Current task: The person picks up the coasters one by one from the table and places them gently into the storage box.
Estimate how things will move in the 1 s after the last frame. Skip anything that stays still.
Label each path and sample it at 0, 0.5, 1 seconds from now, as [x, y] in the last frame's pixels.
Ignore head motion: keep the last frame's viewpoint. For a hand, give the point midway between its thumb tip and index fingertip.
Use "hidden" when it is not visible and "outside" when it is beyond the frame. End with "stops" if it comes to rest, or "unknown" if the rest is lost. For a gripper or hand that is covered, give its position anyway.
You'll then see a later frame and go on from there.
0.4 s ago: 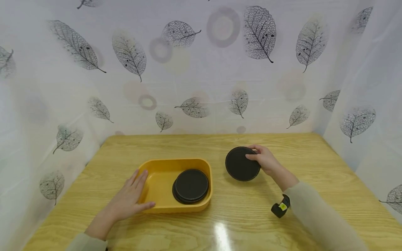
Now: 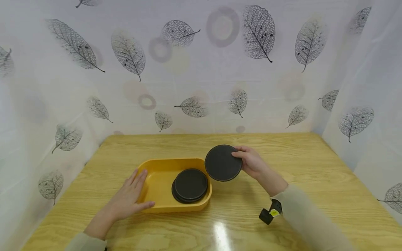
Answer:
round black coaster: [223, 163] [194, 173] [194, 174]
right hand: [230, 151] [200, 160] [203, 158]

